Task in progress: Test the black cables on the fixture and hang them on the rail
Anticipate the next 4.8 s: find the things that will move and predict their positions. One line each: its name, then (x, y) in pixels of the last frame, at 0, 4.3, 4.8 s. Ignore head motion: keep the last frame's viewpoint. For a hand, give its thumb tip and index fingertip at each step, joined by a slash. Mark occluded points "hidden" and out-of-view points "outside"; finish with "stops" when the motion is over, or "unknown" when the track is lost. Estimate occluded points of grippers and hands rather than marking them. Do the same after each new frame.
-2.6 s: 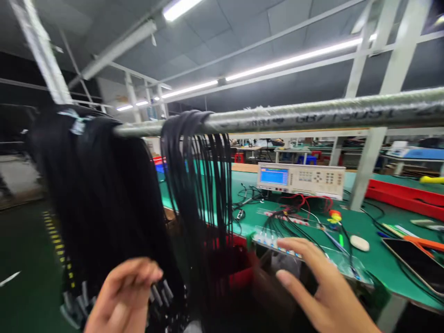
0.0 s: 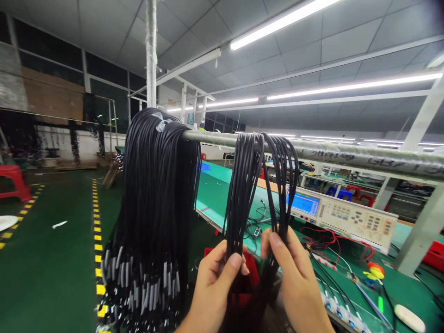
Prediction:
bundle of black cables: (238, 208) (185, 195) hidden

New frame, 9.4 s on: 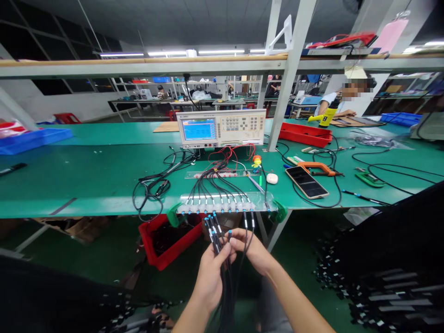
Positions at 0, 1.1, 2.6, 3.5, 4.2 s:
left hand: (232, 243)/(230, 236) (230, 243)/(230, 241) (222, 242)/(223, 243) (215, 247)/(216, 239) (217, 249)/(216, 243)
right hand: (230, 240)/(226, 237) (236, 214)/(238, 216) (225, 220)/(221, 220) (222, 221)/(222, 225) (221, 217)/(220, 217)

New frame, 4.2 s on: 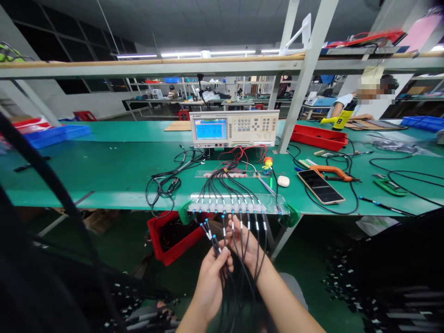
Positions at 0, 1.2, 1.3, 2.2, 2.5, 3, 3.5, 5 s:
left hand: (229, 248)/(227, 242) (217, 248)/(216, 242) (217, 247)/(216, 241) (214, 245)/(214, 241) (209, 242)/(210, 240) (203, 243)/(205, 238) (208, 246)/(208, 240) (200, 248)/(201, 244)
right hand: (233, 216)/(231, 217) (224, 225)/(220, 223) (225, 225)/(221, 223) (213, 239)/(208, 235) (213, 228)/(210, 228) (216, 221)/(214, 221) (215, 217)/(213, 216) (208, 217)/(204, 217)

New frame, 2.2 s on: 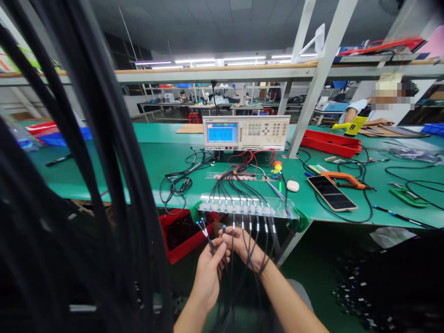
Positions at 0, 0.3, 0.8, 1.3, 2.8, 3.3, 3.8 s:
left hand: (225, 242)/(224, 239) (220, 240)/(220, 238) (215, 241)/(216, 236) (219, 243)/(218, 238) (212, 244)/(212, 242) (210, 245)/(210, 242) (204, 246)/(206, 243)
right hand: (224, 237)/(219, 233) (224, 226)/(220, 227) (227, 220)/(224, 221) (226, 216)/(224, 216) (219, 216)/(214, 216) (210, 224)/(207, 227) (209, 218)/(206, 221)

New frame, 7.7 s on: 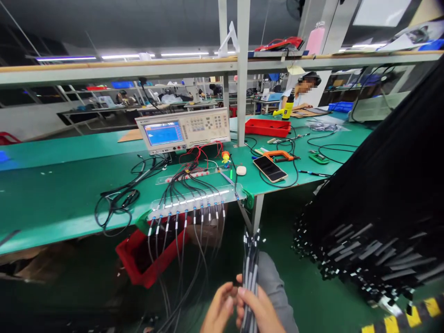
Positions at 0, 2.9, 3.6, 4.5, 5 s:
bundle of black cables with blue connectors: (248, 282) (225, 258) stops
right hand: (239, 285)/(237, 281) (238, 199)/(233, 204) (237, 196)/(234, 203) (237, 203)/(237, 209) (237, 200)/(236, 206)

